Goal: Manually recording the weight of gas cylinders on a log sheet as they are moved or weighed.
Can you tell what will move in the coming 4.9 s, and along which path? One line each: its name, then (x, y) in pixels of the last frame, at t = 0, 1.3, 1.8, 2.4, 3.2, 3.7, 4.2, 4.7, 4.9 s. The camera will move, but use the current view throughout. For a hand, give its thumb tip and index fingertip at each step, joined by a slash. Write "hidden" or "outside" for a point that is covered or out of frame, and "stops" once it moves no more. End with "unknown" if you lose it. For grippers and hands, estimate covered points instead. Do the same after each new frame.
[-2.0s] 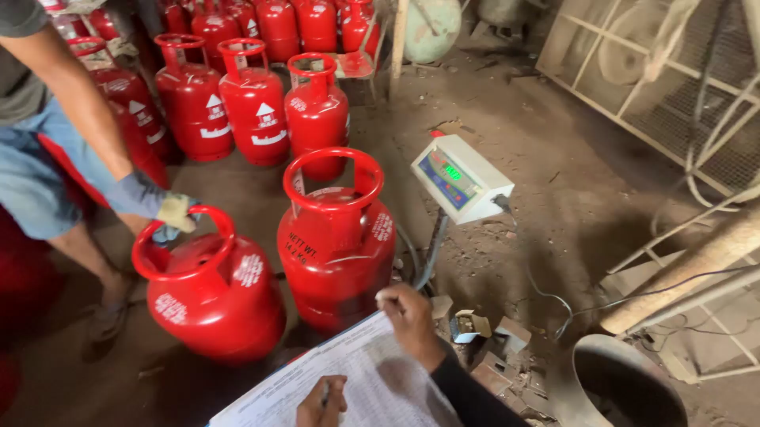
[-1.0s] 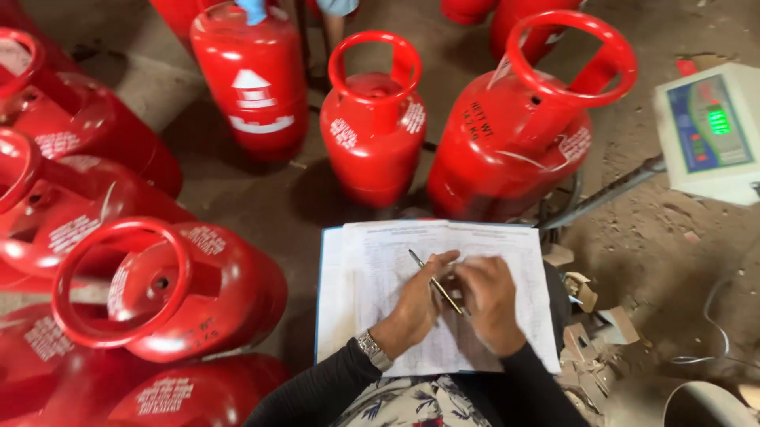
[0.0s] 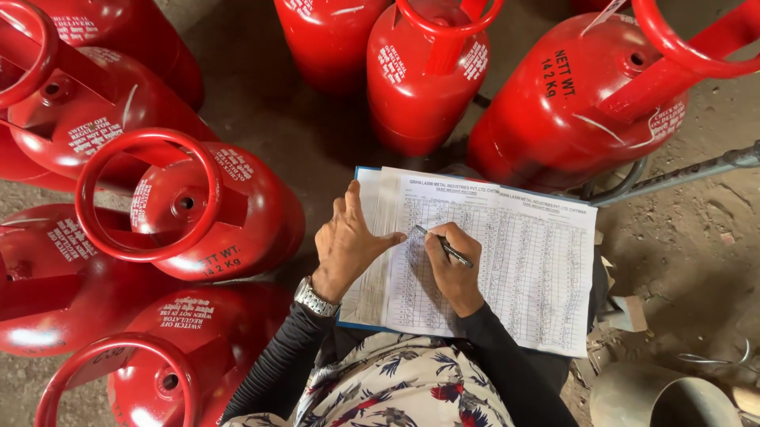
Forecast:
ballpoint pen: (445, 247) (453, 252) (471, 267) (505, 240) (495, 268) (491, 231) (598, 35) (645, 76) (629, 65)
log sheets on blue folder: (469, 261) (468, 271) (476, 283) (470, 289) (461, 280) (476, 268) (471, 254) (482, 263) (491, 268)
red gas cylinder: (425, 74) (425, 74) (425, 74) (425, 74) (425, 74) (425, 74) (546, 112) (569, 142) (577, 144)
left hand: (404, 242)/(350, 180) (399, 248)/(353, 188) (410, 234)/(372, 189) (500, 238)/(515, 233) (514, 276)/(505, 260) (514, 231)/(515, 234) (633, 27)/outside (681, 77)/(659, 75) (659, 68)/(639, 74)
right hand: (428, 235)/(430, 238) (437, 239)/(436, 247) (455, 251)/(455, 251) (510, 258)/(518, 246) (543, 244)/(543, 239) (547, 244)/(543, 242) (541, 242)/(537, 239) (546, 247)/(539, 244) (546, 248)/(541, 244)

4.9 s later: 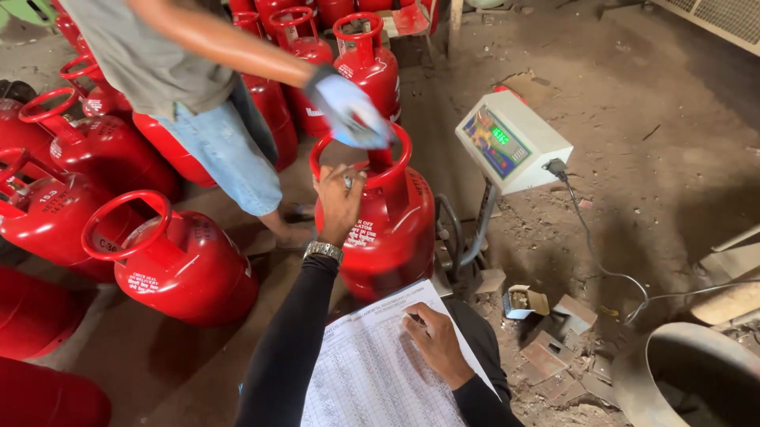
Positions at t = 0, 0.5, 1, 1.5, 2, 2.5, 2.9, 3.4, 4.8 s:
ballpoint pen: (348, 181) (338, 163) (322, 279) (340, 345) (340, 361) (344, 351) (361, 356) (493, 402) outside
log sheets on blue folder: (380, 365) (383, 361) (373, 368) (365, 365) (380, 349) (373, 355) (352, 378) (364, 370) (353, 363)
small white chalk piece: (406, 313) (407, 312) (410, 310) (420, 310) (406, 240) (407, 204) hidden hidden (277, 393)
left hand: (363, 174)/(361, 180) (351, 168)/(350, 173) (343, 265)/(352, 279) (354, 335)/(365, 341) (357, 350)/(357, 354) (359, 340)/(365, 346) (349, 332)/(377, 320) (407, 387)/(390, 363) (293, 391)/(280, 385)
right hand: (403, 318)/(405, 316) (404, 318)/(407, 315) (411, 317)/(408, 309) (413, 314)/(408, 305) (408, 244)/(409, 237) (412, 208)/(412, 204) (380, 333)/(378, 322) (471, 379)/(478, 371) outside

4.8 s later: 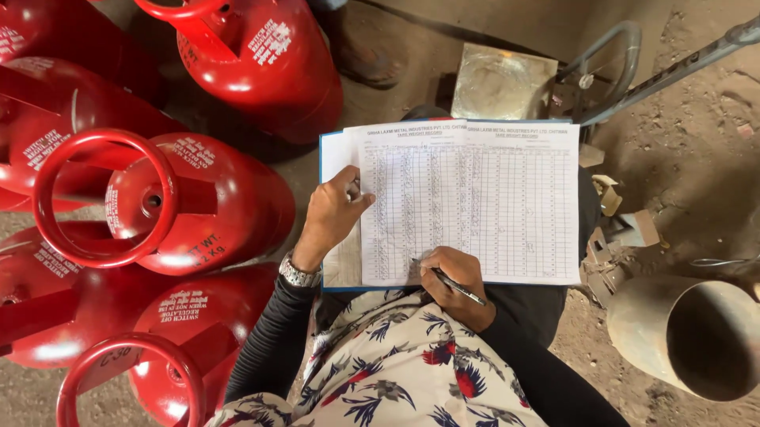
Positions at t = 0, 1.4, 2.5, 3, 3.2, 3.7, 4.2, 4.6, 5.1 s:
ballpoint pen: (451, 282) (460, 286) hidden hidden hidden hidden (511, 197) (441, 163) (455, 172)
log sheets on blue folder: (451, 204) (454, 220) hidden hidden hidden (458, 200) (455, 204) (477, 193) (456, 192)
small white chalk piece: (354, 190) (352, 181) hidden hidden hidden hidden hidden hidden (628, 11)
red gas cylinder: (261, 65) (261, 65) (609, 29) (596, 31) (604, 29) (595, 34) (561, 30) stops
left hand: (371, 196)/(360, 184) (375, 199)/(356, 172) outside outside outside outside (495, 157)/(515, 177) (461, 161)/(473, 155) (475, 174)/(475, 182)

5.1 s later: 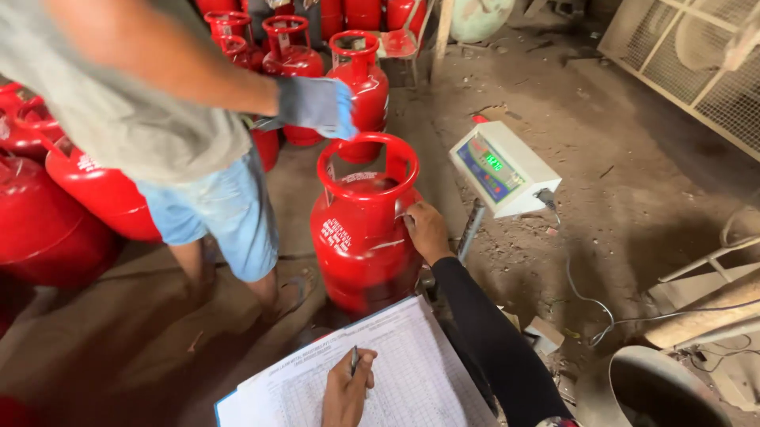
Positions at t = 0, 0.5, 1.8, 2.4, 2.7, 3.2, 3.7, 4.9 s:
ballpoint pen: (354, 361) (352, 380) outside outside outside (359, 417) (335, 374) (325, 254)
log sheets on blue folder: (362, 377) (352, 406) (344, 390) (345, 390) (346, 390) (330, 400) (338, 402) (362, 397)
small white chalk piece: (401, 216) hidden hidden hidden hidden hidden hidden (403, 345)
red gas cylinder: outside outside outside outside outside outside outside (360, 247)
left hand: (368, 354)/(375, 360) (334, 357)/(366, 345) outside/(246, 403) outside/(247, 402) outside/(247, 402) (291, 417)/(294, 391) (344, 376)/(351, 359) (338, 240)/(326, 213)
right hand: (403, 220)/(404, 218) (365, 355)/(360, 348) outside outside outside (339, 414)/(337, 402) (381, 353)/(383, 347) (401, 351)/(402, 350)

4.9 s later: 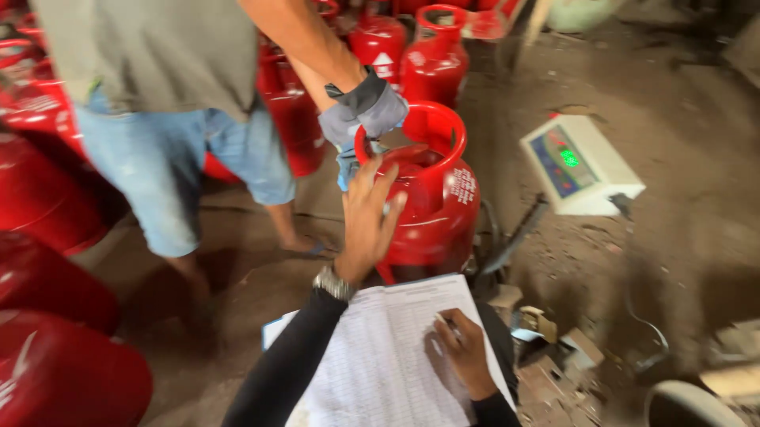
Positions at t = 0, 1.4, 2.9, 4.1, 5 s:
ballpoint pen: (386, 209) (422, 148) (350, 337) (408, 374) (501, 353)
log sheets on blue folder: (392, 356) (429, 351) (393, 330) (370, 352) (368, 351)
small white chalk piece: (441, 318) (458, 328) (454, 187) hidden hidden
red gas cylinder: (422, 208) (463, 218) (398, 189) (398, 189) hidden
left hand: (402, 197)/(394, 169) (440, 153)/(438, 159) (369, 331)/(368, 334) (365, 346)/(393, 355) (302, 355)/(294, 333)
right hand: (437, 322)/(438, 323) (455, 332)/(452, 323) (451, 186)/(455, 182) (393, 379)/(392, 371) (479, 345)/(495, 324)

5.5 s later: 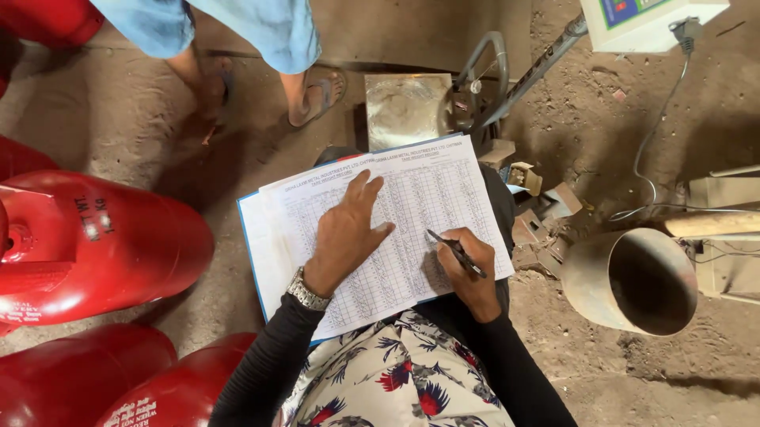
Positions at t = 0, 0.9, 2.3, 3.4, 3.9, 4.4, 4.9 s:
ballpoint pen: (457, 254) (464, 252) (347, 197) outside outside (365, 196) (357, 206)
log sheets on blue folder: (374, 237) (376, 233) (385, 251) (389, 232) (392, 233) (387, 233) (389, 216)
small white chalk piece: hidden hidden hidden (436, 220) (436, 219) (441, 219) (473, 98)
red gas cylinder: (95, 247) (95, 247) (95, 247) (444, 68) (453, 75) (445, 58) (445, 58)
left hand: (393, 227)/(379, 180) (393, 227)/(380, 182) (366, 190)/(376, 193) outside outside (385, 193)/(393, 201) (373, 204)/(376, 207)
right hand: (442, 244)/(440, 238) (451, 237)/(451, 242) (446, 223)/(444, 217) (433, 226)/(432, 221) (435, 227)/(433, 218) (441, 231)/(437, 219) (474, 103)/(477, 95)

